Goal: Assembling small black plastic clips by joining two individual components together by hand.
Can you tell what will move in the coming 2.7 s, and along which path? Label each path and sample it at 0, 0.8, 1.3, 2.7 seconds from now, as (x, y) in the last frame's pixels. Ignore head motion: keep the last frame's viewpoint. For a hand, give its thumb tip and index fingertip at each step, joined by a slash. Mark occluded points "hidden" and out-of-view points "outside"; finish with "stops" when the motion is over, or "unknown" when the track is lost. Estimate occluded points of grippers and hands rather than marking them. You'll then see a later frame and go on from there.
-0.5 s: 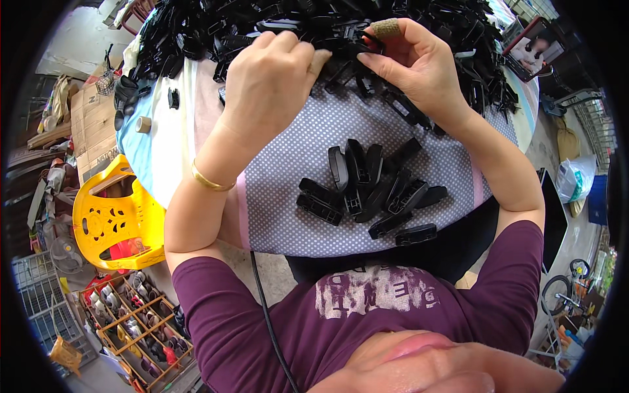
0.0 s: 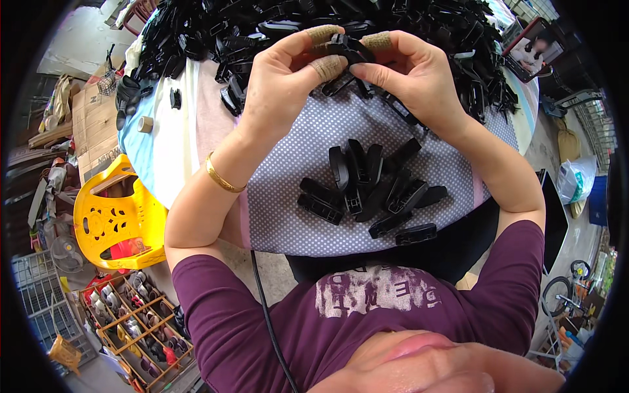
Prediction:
black plastic clip: (349, 49) (353, 52) (354, 58) (351, 133)
left hand: (339, 63)/(337, 33) (337, 63)/(338, 32) (341, 58)/(344, 29) (347, 75)/(341, 55)
right hand: (358, 71)/(355, 47) (357, 79)/(360, 49) (346, 77)/(361, 54) (391, 49)/(396, 31)

